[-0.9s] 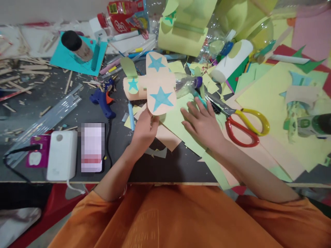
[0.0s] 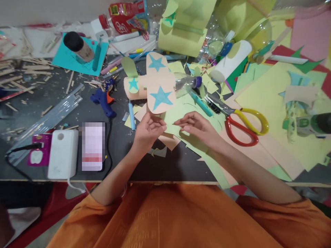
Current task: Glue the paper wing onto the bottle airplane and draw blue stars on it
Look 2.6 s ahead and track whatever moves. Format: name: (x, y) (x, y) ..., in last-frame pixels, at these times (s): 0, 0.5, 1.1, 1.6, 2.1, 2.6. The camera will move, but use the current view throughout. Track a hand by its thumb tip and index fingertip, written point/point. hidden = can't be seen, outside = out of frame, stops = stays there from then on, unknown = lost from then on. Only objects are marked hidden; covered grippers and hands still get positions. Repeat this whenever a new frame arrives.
scissors with red and yellow handles: (235, 115) (235, 115) (234, 115) (250, 120) (218, 160) (210, 157)
small light green paper piece: (172, 128) (171, 130) (164, 127) (165, 129) (164, 129) (162, 127)
left hand: (168, 128)/(161, 116) (178, 133)/(173, 128) (172, 125)/(169, 128) (173, 126)/(171, 131) (173, 123)/(173, 134) (171, 119)/(168, 130)
right hand: (180, 129)/(180, 126) (174, 128)/(169, 127) (239, 128)/(241, 114) (247, 133)/(247, 118) (218, 167)/(208, 165) (209, 164)/(207, 170)

